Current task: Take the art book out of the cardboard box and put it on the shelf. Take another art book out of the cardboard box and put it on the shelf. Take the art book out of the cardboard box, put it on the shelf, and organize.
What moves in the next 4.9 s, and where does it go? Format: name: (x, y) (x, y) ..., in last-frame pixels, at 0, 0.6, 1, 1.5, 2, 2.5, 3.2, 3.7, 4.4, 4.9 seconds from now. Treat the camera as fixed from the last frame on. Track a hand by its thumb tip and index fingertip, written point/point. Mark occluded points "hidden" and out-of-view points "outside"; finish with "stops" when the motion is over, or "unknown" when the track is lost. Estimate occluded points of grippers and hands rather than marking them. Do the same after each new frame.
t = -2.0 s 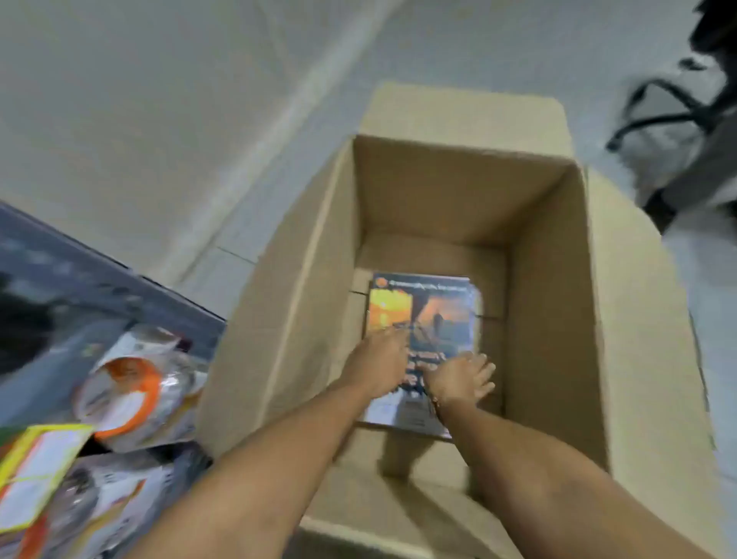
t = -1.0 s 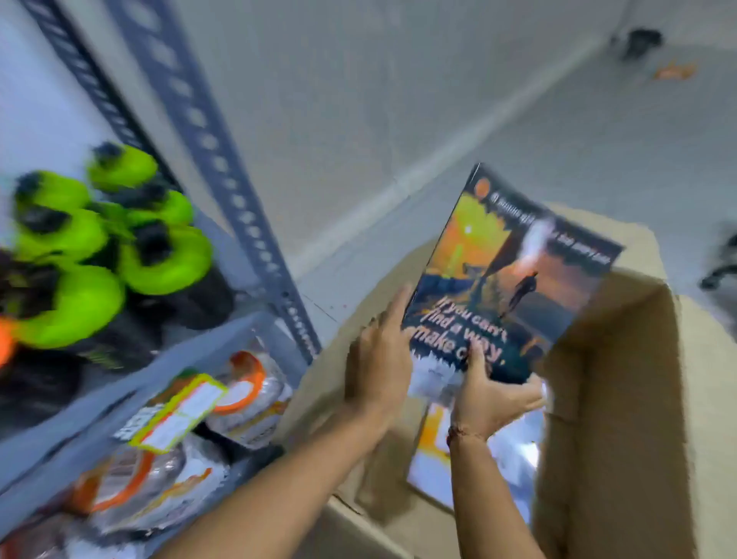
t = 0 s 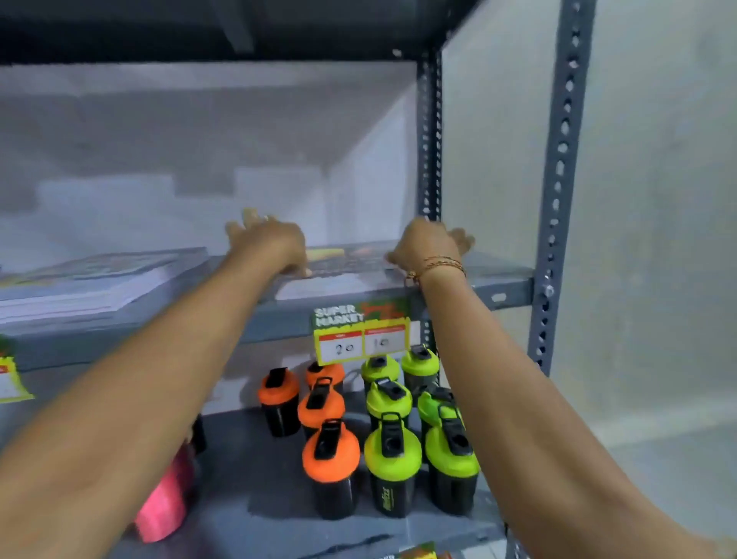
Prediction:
"Present is a gift" book: outside outside outside outside (549, 212) (345, 252) hidden hidden hidden hidden
"Present is a gift" book: hidden hidden hidden hidden hidden hidden outside outside outside (347, 165)
left hand: (303, 269)/(282, 249) outside outside outside (421, 251)/(400, 197) (282, 250)/(275, 246) outside outside (604, 553)/(599, 503) (279, 192)/(267, 200)
right hand: (398, 237)/(410, 233) outside outside outside (587, 211)/(658, 217) (412, 226)/(412, 224) outside outside outside (434, 149)/(433, 154)

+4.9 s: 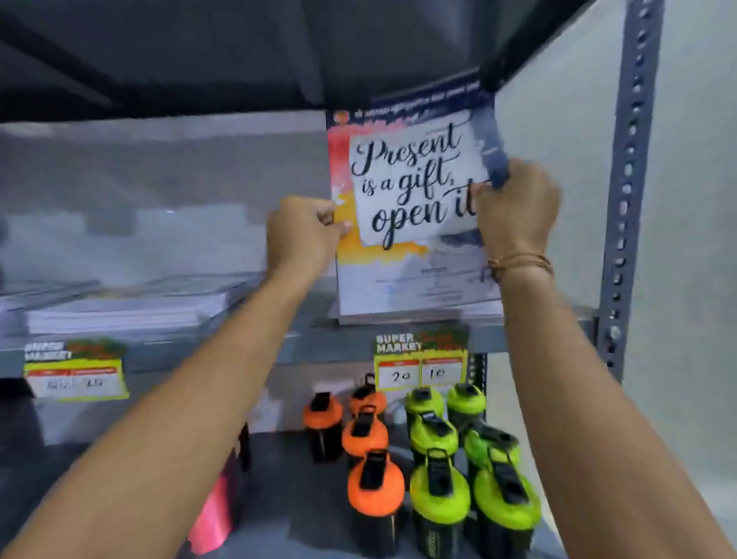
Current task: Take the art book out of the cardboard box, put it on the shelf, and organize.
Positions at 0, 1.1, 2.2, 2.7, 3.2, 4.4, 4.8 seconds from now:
book with sunset cover: hidden outside outside (417, 240) (416, 282) (429, 281) (431, 281)
left hand: (349, 227)/(337, 233) outside (595, 455)/(553, 385) (377, 248)/(353, 250) (391, 291)/(365, 290) (375, 300)/(354, 287) (372, 302)/(349, 279)
right hand: (495, 190)/(494, 195) outside outside (474, 231)/(473, 220) (457, 298)/(483, 306) (491, 302)/(491, 287) (497, 301)/(507, 297)

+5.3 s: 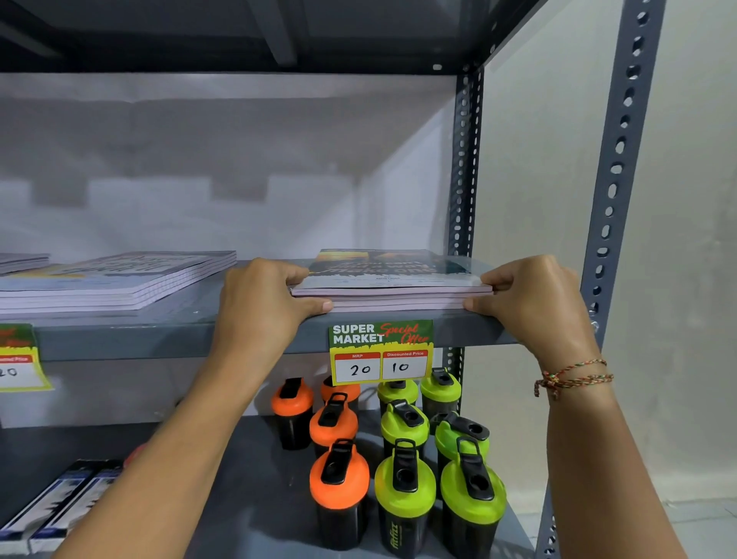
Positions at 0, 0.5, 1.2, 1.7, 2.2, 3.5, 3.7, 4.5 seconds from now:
left hand: (333, 288)/(312, 263) (339, 282)/(314, 259) (326, 285)/(304, 266) (320, 278)/(309, 268) (317, 282)/(307, 271) (373, 298)/(380, 269) (352, 298)/(370, 273) (362, 303)/(371, 272)
right hand: (469, 298)/(495, 291) (469, 281)/(471, 281) (465, 283)/(472, 280) (462, 286)/(475, 279) (462, 287)/(475, 277) (401, 295)/(404, 280) (402, 294)/(404, 279) (404, 304)/(409, 279)

